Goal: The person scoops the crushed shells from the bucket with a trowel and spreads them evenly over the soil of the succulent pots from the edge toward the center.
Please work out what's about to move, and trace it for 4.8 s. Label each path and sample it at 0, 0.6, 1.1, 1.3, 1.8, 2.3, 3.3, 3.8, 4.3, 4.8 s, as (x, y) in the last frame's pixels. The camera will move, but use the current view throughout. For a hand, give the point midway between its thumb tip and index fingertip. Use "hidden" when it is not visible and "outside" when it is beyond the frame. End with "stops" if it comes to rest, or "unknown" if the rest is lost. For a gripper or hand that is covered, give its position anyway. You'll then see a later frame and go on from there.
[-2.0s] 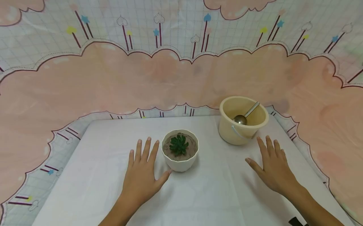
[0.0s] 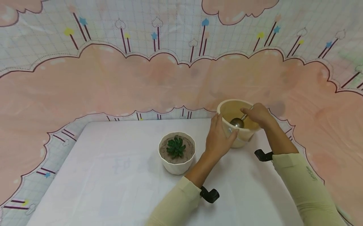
metal scoop trowel: (240, 120) (238, 118) (236, 118) (236, 118) (239, 114) (247, 115) (242, 117) (242, 117) (240, 117) (239, 118)
right hand: (242, 113) (240, 108) (238, 102) (236, 104) (244, 99) (252, 104) (246, 106) (247, 105) (245, 106) (243, 106)

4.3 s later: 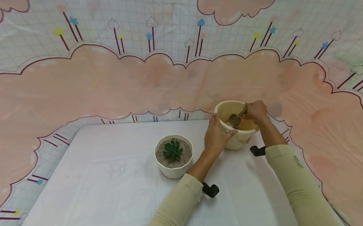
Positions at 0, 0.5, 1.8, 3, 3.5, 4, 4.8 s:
metal scoop trowel: (237, 117) (236, 118) (229, 119) (232, 121) (232, 121) (234, 119) (236, 115)
right hand: (241, 106) (240, 105) (229, 108) (230, 112) (231, 112) (235, 108) (242, 104)

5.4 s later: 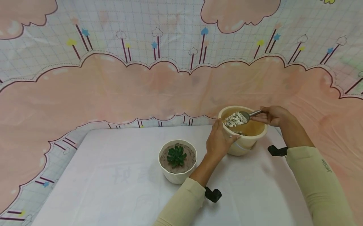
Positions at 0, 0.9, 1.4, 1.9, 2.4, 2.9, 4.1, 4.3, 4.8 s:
metal scoop trowel: (243, 117) (248, 113) (248, 113) (245, 113) (235, 115) (221, 123) (208, 142) (208, 146) (208, 147)
scoopful of crushed shells: (235, 120) (241, 113) (241, 113) (238, 114) (227, 116) (215, 125) (201, 146) (200, 148) (200, 149)
left hand: (225, 126) (225, 126) (225, 126) (225, 126) (219, 123) (209, 127) (174, 147) (173, 151) (173, 157)
right hand: (252, 109) (259, 109) (259, 110) (256, 110) (246, 110) (232, 116) (223, 132) (223, 135) (224, 138)

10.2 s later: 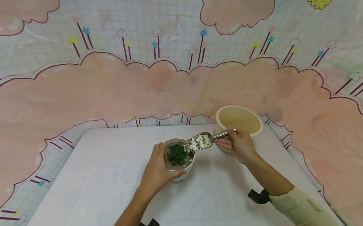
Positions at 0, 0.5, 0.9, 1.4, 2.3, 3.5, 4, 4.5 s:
right hand: (221, 130) (221, 130) (222, 128) (221, 128) (221, 127) (217, 128) (216, 125) (215, 124)

